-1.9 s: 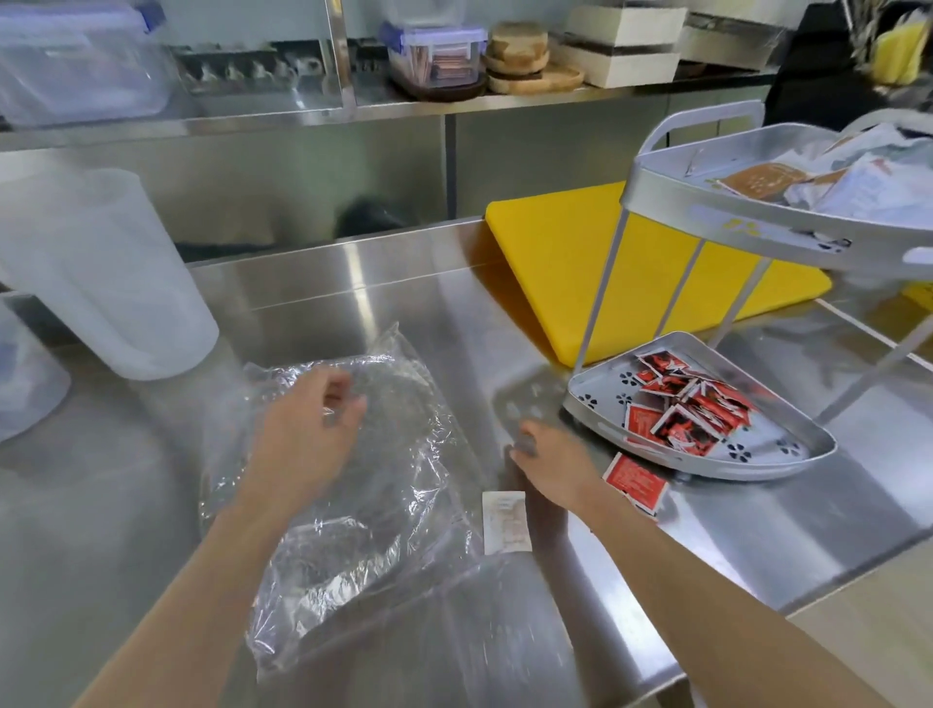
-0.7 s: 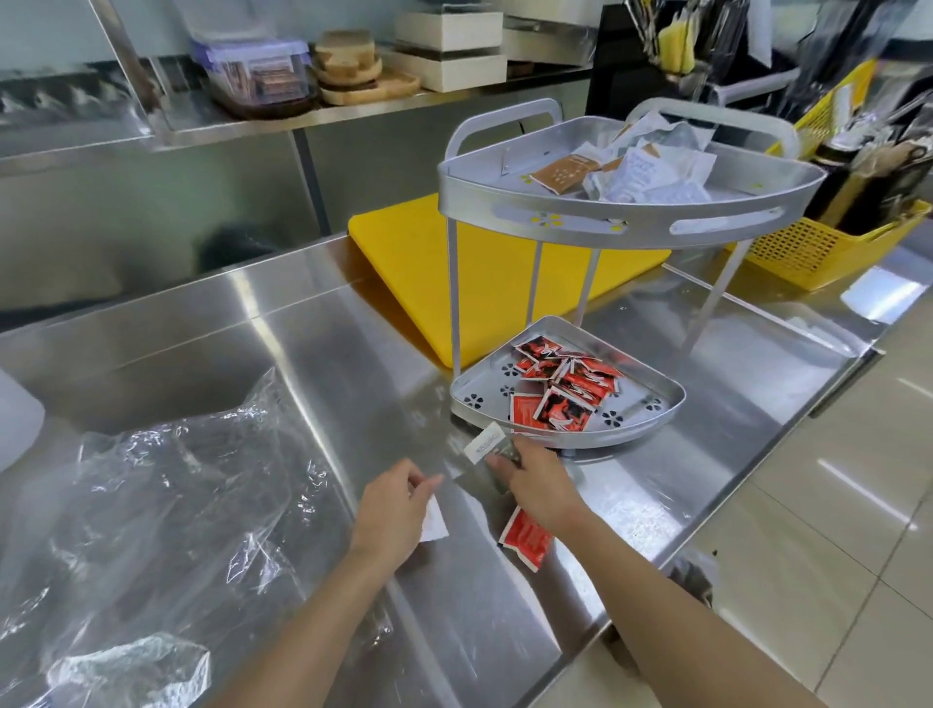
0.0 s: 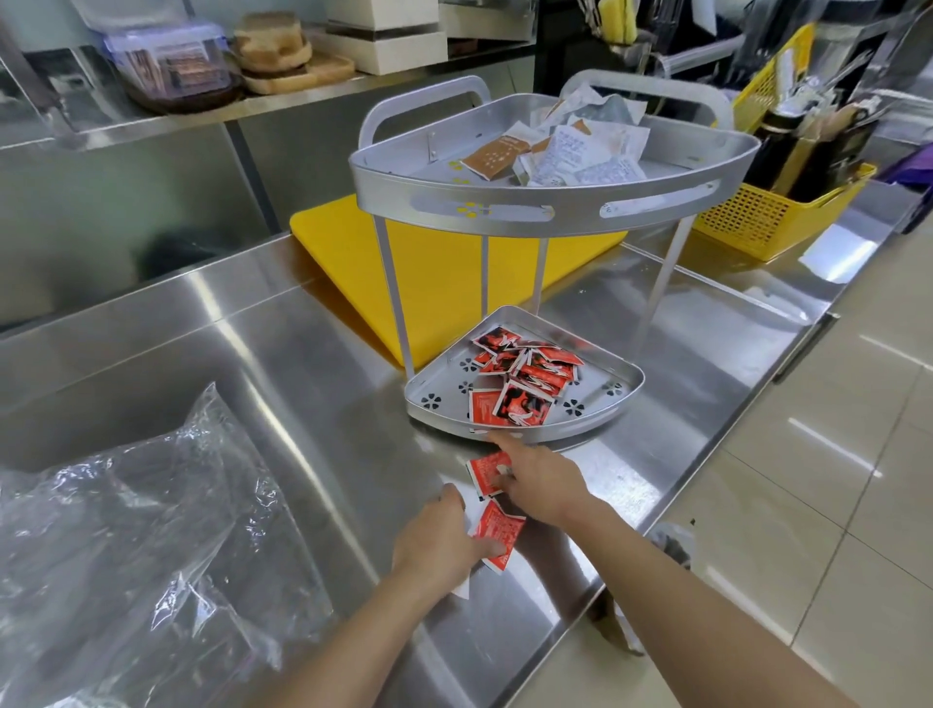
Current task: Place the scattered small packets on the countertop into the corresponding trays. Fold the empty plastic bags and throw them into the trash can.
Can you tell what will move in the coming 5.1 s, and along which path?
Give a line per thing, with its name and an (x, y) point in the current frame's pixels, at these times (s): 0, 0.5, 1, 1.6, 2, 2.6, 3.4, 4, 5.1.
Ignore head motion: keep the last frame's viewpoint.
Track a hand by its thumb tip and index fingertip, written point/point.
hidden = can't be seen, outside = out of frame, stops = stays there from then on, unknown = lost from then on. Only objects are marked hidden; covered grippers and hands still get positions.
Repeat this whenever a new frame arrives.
clear plastic bag: (146, 569) (146, 569) (146, 569) (146, 569) (146, 569) (146, 569) (146, 569) (146, 569) (71, 612)
white packet: (464, 543) (443, 561) (449, 532) (423, 438) (467, 300) (518, 109) hidden hidden hidden
small grey and white packet: hidden hidden hidden hidden (521, 353) (570, 77) hidden hidden hidden
red packet: (491, 472) (506, 488) (472, 480) (515, 391) (502, 399) stops
red packet: (500, 534) (465, 517) (448, 491) hidden hidden hidden hidden hidden hidden
left hand: (505, 540)/(466, 513) (456, 509)/(444, 521) (444, 469)/(458, 479) (453, 396)/(450, 399) (464, 280)/(469, 248) (522, 72)/(526, 44) (212, 217)/(166, 157) (9, 645)/outside (33, 665)/(35, 676)
right hand: (495, 472)/(483, 427) (503, 467)/(509, 467) (469, 457)/(480, 461) (516, 377)/(529, 378) (505, 361)/(520, 371) (561, 52)/(590, 30) (279, 198)/(286, 139) (238, 500)/(306, 445) (234, 522)/(246, 517)

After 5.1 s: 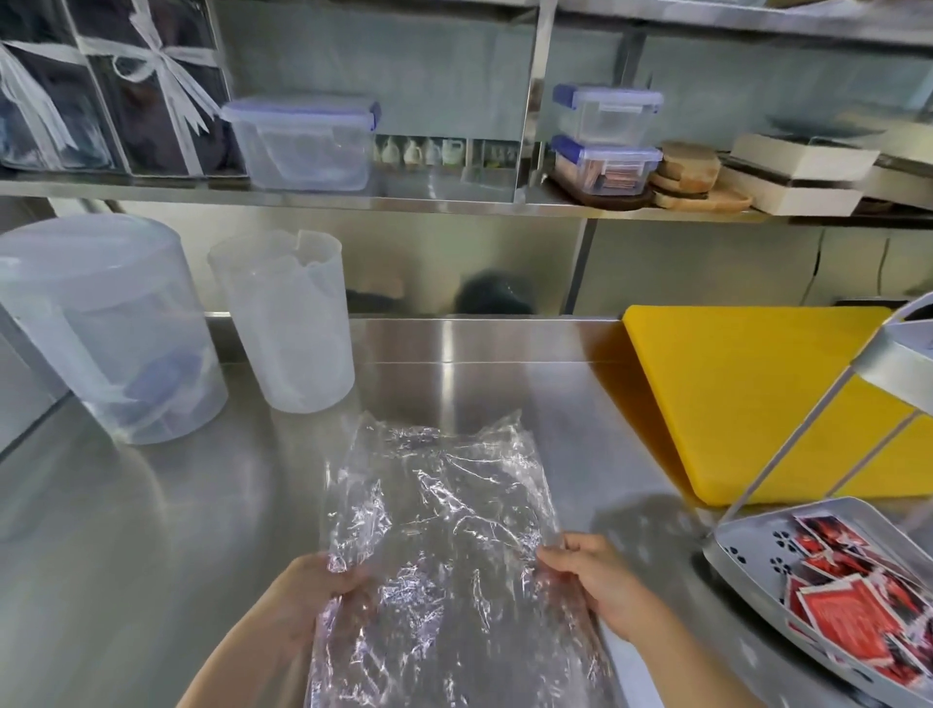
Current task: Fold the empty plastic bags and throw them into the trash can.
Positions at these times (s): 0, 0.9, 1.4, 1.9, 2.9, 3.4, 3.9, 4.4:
clear plastic bag: (449, 569) (456, 553) (477, 636) (477, 653) (520, 517) (501, 547) (515, 646) (508, 680)
left hand: (371, 574)/(355, 577) (369, 564)/(365, 543) (350, 564)/(367, 566) (394, 526)/(423, 551) (456, 507)/(441, 460) (436, 507)/(432, 466) (429, 544)/(437, 536) (472, 514)/(528, 505)
right hand: (528, 559)/(533, 559) (557, 562)/(545, 534) (605, 558)/(592, 559) (501, 575)/(485, 524) (578, 498)/(576, 471) (573, 539)/(566, 506) (596, 557)/(603, 556) (537, 622)/(526, 597)

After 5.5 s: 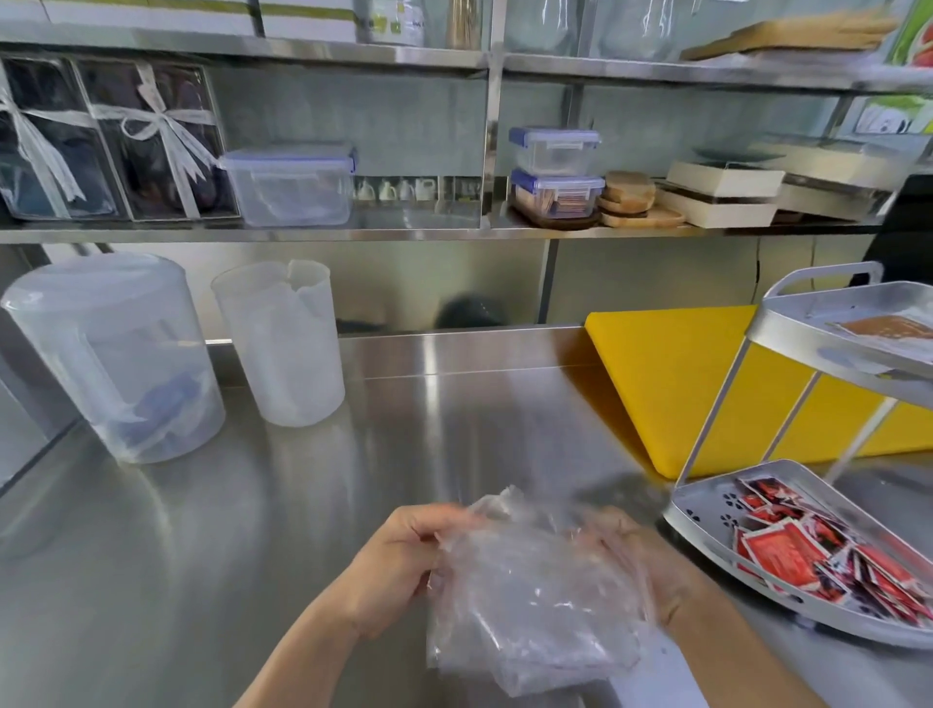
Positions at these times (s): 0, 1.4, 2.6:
clear plastic bag: (536, 599) outside outside
left hand: (460, 566)/(496, 539) outside outside
right hand: (561, 557)/(563, 543) outside outside

